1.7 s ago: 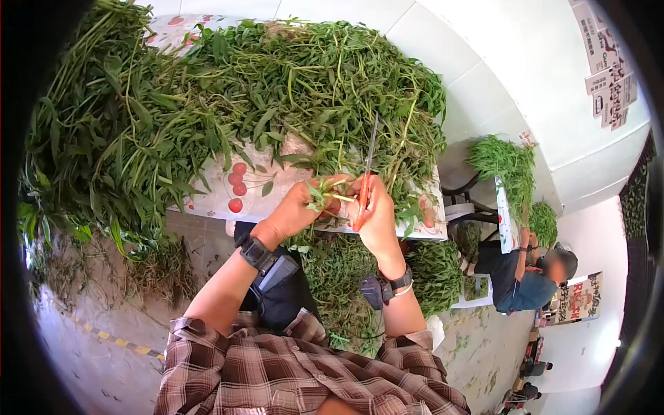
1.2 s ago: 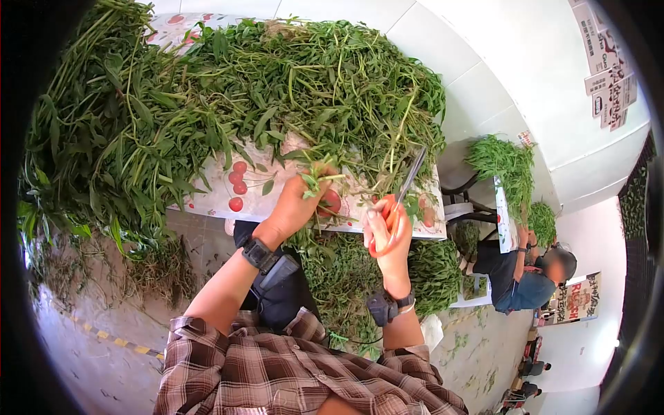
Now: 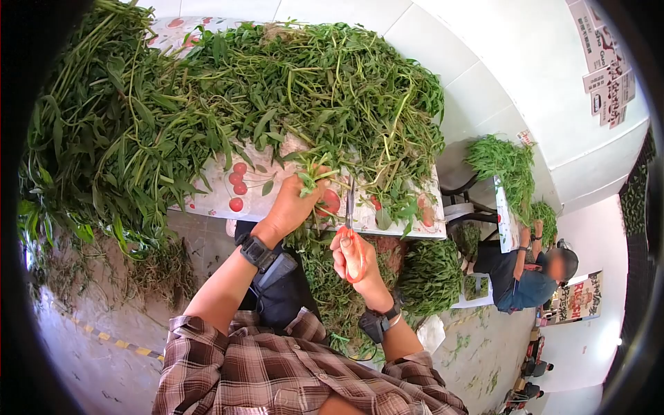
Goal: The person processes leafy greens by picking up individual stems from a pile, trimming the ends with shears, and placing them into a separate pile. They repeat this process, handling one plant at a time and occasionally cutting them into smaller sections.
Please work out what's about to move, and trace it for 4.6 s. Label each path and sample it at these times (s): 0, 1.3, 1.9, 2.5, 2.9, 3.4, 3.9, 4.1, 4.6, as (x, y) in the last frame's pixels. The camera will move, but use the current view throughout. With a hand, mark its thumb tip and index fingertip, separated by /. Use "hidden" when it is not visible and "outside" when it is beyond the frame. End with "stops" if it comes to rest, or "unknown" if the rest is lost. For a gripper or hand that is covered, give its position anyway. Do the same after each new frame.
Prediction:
orange-handled shears: (349, 228) (373, 175) (434, 184) (410, 188) (349, 181) (390, 166) (444, 173) (483, 198) (491, 240)
bunch of leafy green stems: (310, 182) (302, 183) (293, 174) (301, 179) (314, 184) (303, 179) (297, 176) stops
long pale stem with roots: (395, 124) (395, 124) (395, 124) (395, 124) (395, 124) (395, 124) (421, 129) (440, 154) (451, 179)
left hand: (324, 183)/(327, 171) (324, 174)/(333, 184) (310, 161)/(318, 174) (323, 175)/(323, 177) (338, 195)/(338, 185) (323, 175)/(324, 178) (314, 166)/(317, 176) stops
right hand: (342, 237)/(334, 246) (346, 191)/(352, 171) (419, 180)/(424, 180) (384, 196)/(380, 193) (331, 199)/(329, 199) (365, 171)/(366, 166) (422, 167)/(421, 172) (468, 187)/(471, 190) (482, 236)/(469, 238)

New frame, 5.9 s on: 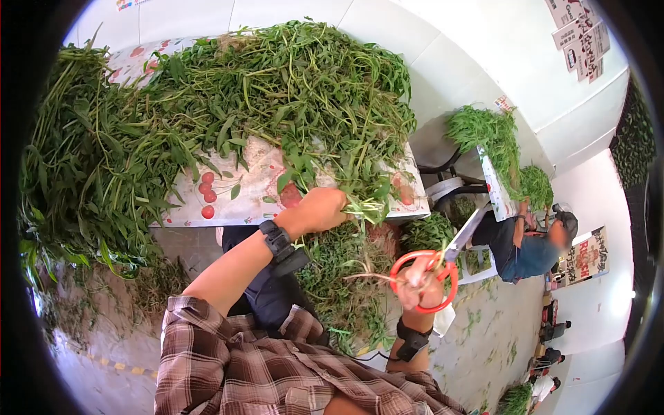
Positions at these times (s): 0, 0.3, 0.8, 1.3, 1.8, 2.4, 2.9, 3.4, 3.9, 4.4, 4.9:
orange-handled shears: (444, 259) (454, 246) (382, 256) (339, 246) (343, 242) (397, 199) (408, 248) (365, 245) (342, 207) (342, 198) (369, 171)
bunch of leafy green stems: (348, 210) (314, 188) (307, 190) (307, 192) (308, 201) (301, 195) (274, 181) (260, 180) (257, 175) stops
long pale stem with roots: (420, 275) (396, 235) (344, 193) (350, 197) (348, 191) hidden hidden hidden hidden hidden hidden
left hand: (348, 217)/(339, 211) (319, 198)/(315, 186) (309, 196)/(302, 188) (309, 201)/(306, 195) (314, 214)/(312, 196) (308, 206)/(309, 195) (292, 180)/(294, 178) (272, 161)/(273, 181) (264, 164)/(269, 173) (264, 165)/(271, 169) (267, 161)/(273, 174)
right hand: (426, 274)/(416, 283) (443, 244)/(434, 244) (369, 266)/(360, 259) (322, 265)/(326, 253) (329, 255)/(329, 259) (372, 201)/(372, 196) (399, 248)/(387, 245) (363, 249)/(347, 257) (340, 209)/(338, 229) (339, 202)/(340, 218) (352, 181)/(353, 187)

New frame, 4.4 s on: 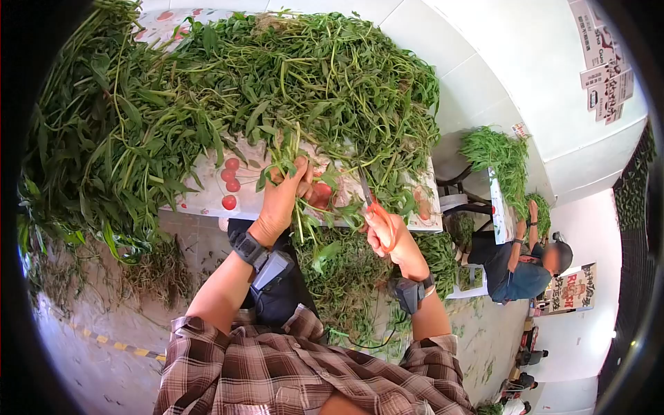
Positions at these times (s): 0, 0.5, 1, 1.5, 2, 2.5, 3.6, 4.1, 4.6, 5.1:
orange-handled shears: (372, 207) (404, 186) (406, 169) (398, 164) (360, 185) (392, 204) (326, 191) (367, 180) (421, 180) (404, 189)
bunch of leafy green stems: (289, 171) (292, 173) (294, 173) (300, 174) (326, 194) (304, 178) (283, 184) (345, 179) (346, 175) (114, 19)
left hand: (300, 162)/(306, 167) (305, 160)/(309, 173) (312, 164)/(317, 173) (318, 171)/(320, 176) (334, 204)/(346, 190) (321, 168)/(321, 171) (305, 173)/(327, 172) (340, 217)/(329, 173) (330, 204)/(322, 185) (124, 24)/(113, 23)
right hand: (370, 212)/(366, 226) (386, 192)/(384, 198) (389, 174)/(390, 181) (382, 171)/(386, 176) (341, 201)/(345, 201) (367, 212)/(365, 217) (303, 216)/(312, 199) (329, 205)/(336, 194) (384, 194)/(383, 176) (380, 203)/(373, 192)

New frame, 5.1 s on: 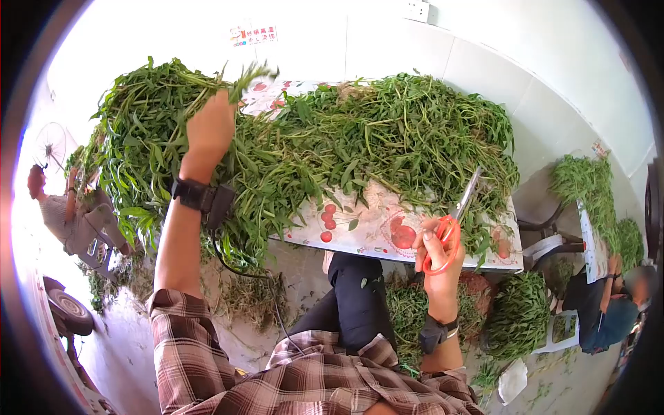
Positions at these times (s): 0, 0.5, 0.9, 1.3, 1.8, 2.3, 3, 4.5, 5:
orange-handled shears: (454, 218) (435, 226) (440, 238) (457, 250) (455, 251) (486, 242) (485, 212) (489, 358) (485, 261)
bunch of leafy green stems: (223, 99) (212, 114) hidden hidden hidden hidden hidden hidden hidden
left hand: (233, 104)/(223, 101) (221, 126)/(228, 106) (229, 142)/(235, 122) (242, 146)/(247, 124) (221, 125)/(228, 112) (236, 135)/(234, 122) (377, 224)/(370, 225) (372, 220)/(368, 220) (369, 221)/(366, 222)
right hand: (433, 230)/(431, 223) (413, 238)/(411, 234) (421, 250)/(417, 246) (437, 259)/(433, 256) (434, 262)/(432, 256) (466, 248)/(465, 246) (469, 221)/(472, 221) (477, 356)/(477, 359) (462, 272)/(470, 267)

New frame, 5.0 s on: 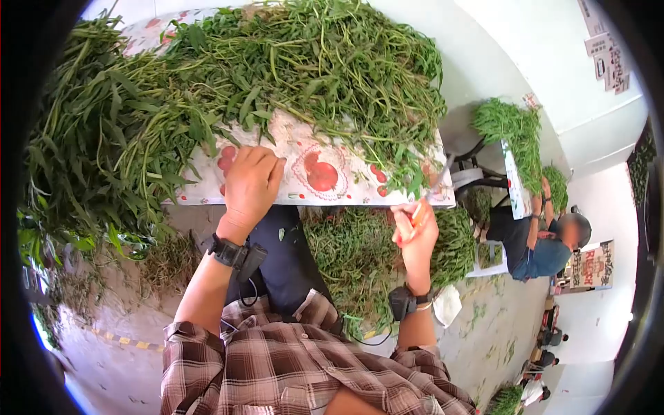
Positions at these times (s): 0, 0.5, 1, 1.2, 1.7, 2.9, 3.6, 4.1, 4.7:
orange-handled shears: (424, 202) (359, 121) (393, 138) (394, 153) (396, 186) (324, 217) (365, 205) (365, 205) (382, 155)
few long leafy green stalks: hidden (320, 127) (327, 135) (323, 146) (327, 165) (306, 169) (311, 158) (312, 157) (314, 167)
left hand: (280, 163)/(276, 164) (278, 164)/(273, 167) (292, 156)/(291, 156) (310, 155)/(314, 158) (319, 158)/(323, 161) (303, 150)/(313, 150) (283, 140)/(296, 146) (282, 139)/(295, 146) (279, 138)/(289, 149)
right hand: (398, 215)/(406, 209) (362, 143)/(363, 127) (373, 154)/(379, 148) (373, 168)/(377, 162) (400, 210)/(367, 200) (325, 234)/(301, 246) (381, 211)/(341, 222) (367, 208)/(349, 224) (378, 164)/(380, 161)

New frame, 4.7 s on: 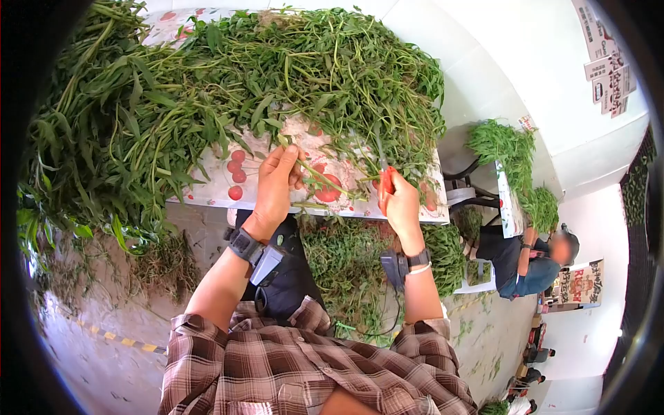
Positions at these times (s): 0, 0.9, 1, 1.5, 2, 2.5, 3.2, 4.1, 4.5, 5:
orange-handled shears: (385, 171) (336, 157) (340, 160) (375, 181) (356, 193) (373, 207) (280, 250) (334, 262) stops
few long leafy green stalks: (322, 177) (318, 165) (320, 166) (240, 57) hidden hidden hidden hidden hidden hidden
left hand: (292, 147)/(301, 158) (322, 169)/(325, 173) (326, 174)/(328, 180) (204, 29)/(210, 29) unknown
right hand: (380, 179)/(382, 176) (327, 170)/(336, 179) (330, 175)/(337, 182) (350, 194)/(351, 186) (335, 206)/(336, 198) (354, 218)/(353, 212) (296, 255)/(290, 245) (334, 268)/(338, 267) stops

